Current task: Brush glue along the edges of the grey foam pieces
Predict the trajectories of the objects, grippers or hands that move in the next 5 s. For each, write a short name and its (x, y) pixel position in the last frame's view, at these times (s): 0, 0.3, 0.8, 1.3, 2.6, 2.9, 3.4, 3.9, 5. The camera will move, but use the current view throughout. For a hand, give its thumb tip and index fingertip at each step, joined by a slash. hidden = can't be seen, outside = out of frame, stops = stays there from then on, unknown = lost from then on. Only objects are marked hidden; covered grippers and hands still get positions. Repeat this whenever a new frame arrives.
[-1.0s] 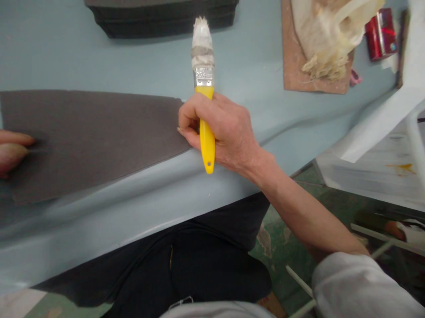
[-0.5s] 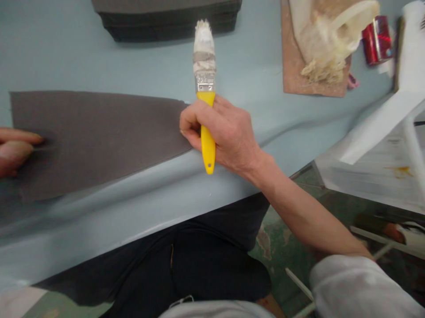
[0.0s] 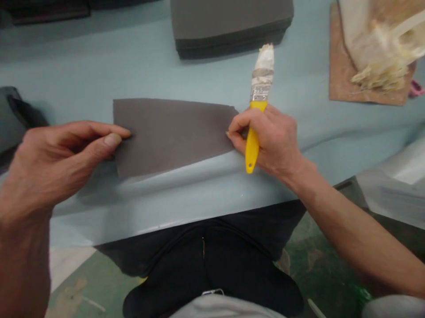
left hand: (118, 137)/(122, 133) (122, 139)/(127, 132) (112, 140)/(129, 132) (122, 147)/(136, 139) (131, 156)/(136, 143) (133, 157)/(139, 142) (132, 157)/(138, 143) (132, 158)/(138, 142) (133, 161)/(151, 151)

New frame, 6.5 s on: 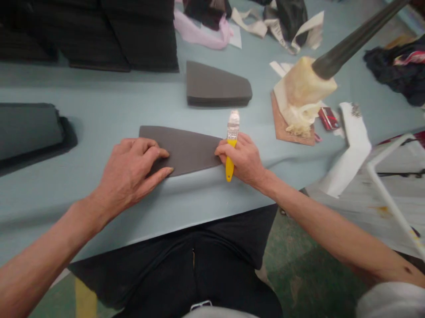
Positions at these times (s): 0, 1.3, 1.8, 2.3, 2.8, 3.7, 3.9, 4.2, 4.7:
yellow-handled glue brush: (232, 146) (212, 148) (212, 147) (212, 148) (210, 149) (209, 147) (214, 148) (231, 146) (239, 150)
left hand: (169, 169)/(165, 156) (167, 170)/(186, 170) (145, 178)/(175, 175) (115, 191)/(145, 175) (124, 195)/(144, 174) (176, 196)/(180, 167) (176, 195)/(180, 168) (174, 193)/(179, 168) (172, 191)/(181, 165)
right hand: (222, 150)/(217, 154) (191, 162)/(196, 155) (191, 163)/(197, 155) (191, 163)/(198, 155) (189, 163)/(195, 154) (182, 167)/(195, 152) (190, 166)/(200, 152) (205, 162)/(216, 150) (223, 157)/(223, 151)

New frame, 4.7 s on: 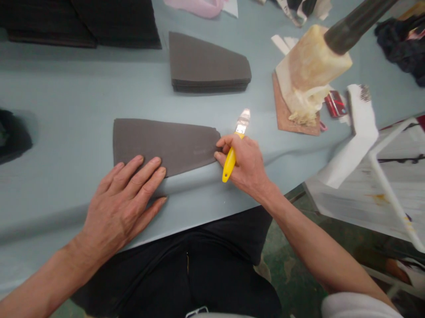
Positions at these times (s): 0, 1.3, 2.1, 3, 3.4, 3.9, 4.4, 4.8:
yellow-handled glue brush: (236, 145) (187, 138) (185, 138) (188, 138) (187, 138) (188, 138) (188, 139) (185, 147)
left hand: (160, 196)/(166, 168) (162, 198)/(164, 173) (157, 153)/(165, 137) (160, 153)/(133, 121) (160, 155)/(166, 129) (167, 161)/(180, 134) (173, 158)/(173, 127) (169, 156)/(168, 119)
right hand: (218, 154)/(217, 147) (169, 151)/(169, 147) (171, 150)/(172, 151) (170, 147)/(173, 152) (174, 148)/(175, 152) (176, 146)/(177, 153) (176, 145)/(173, 152) (166, 157)/(165, 146)

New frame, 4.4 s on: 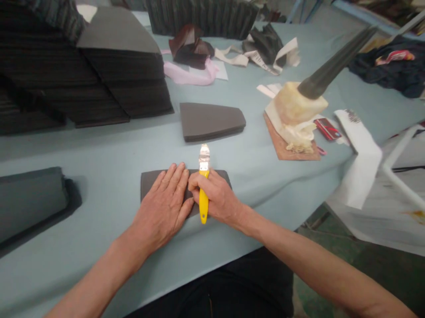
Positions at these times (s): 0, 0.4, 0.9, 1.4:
yellow-handled glue brush: (204, 182) (201, 189) (210, 188) (223, 190)
right hand: (194, 188)/(192, 195) (186, 200)/(185, 190) (192, 200)/(196, 186) (206, 198)/(208, 187)

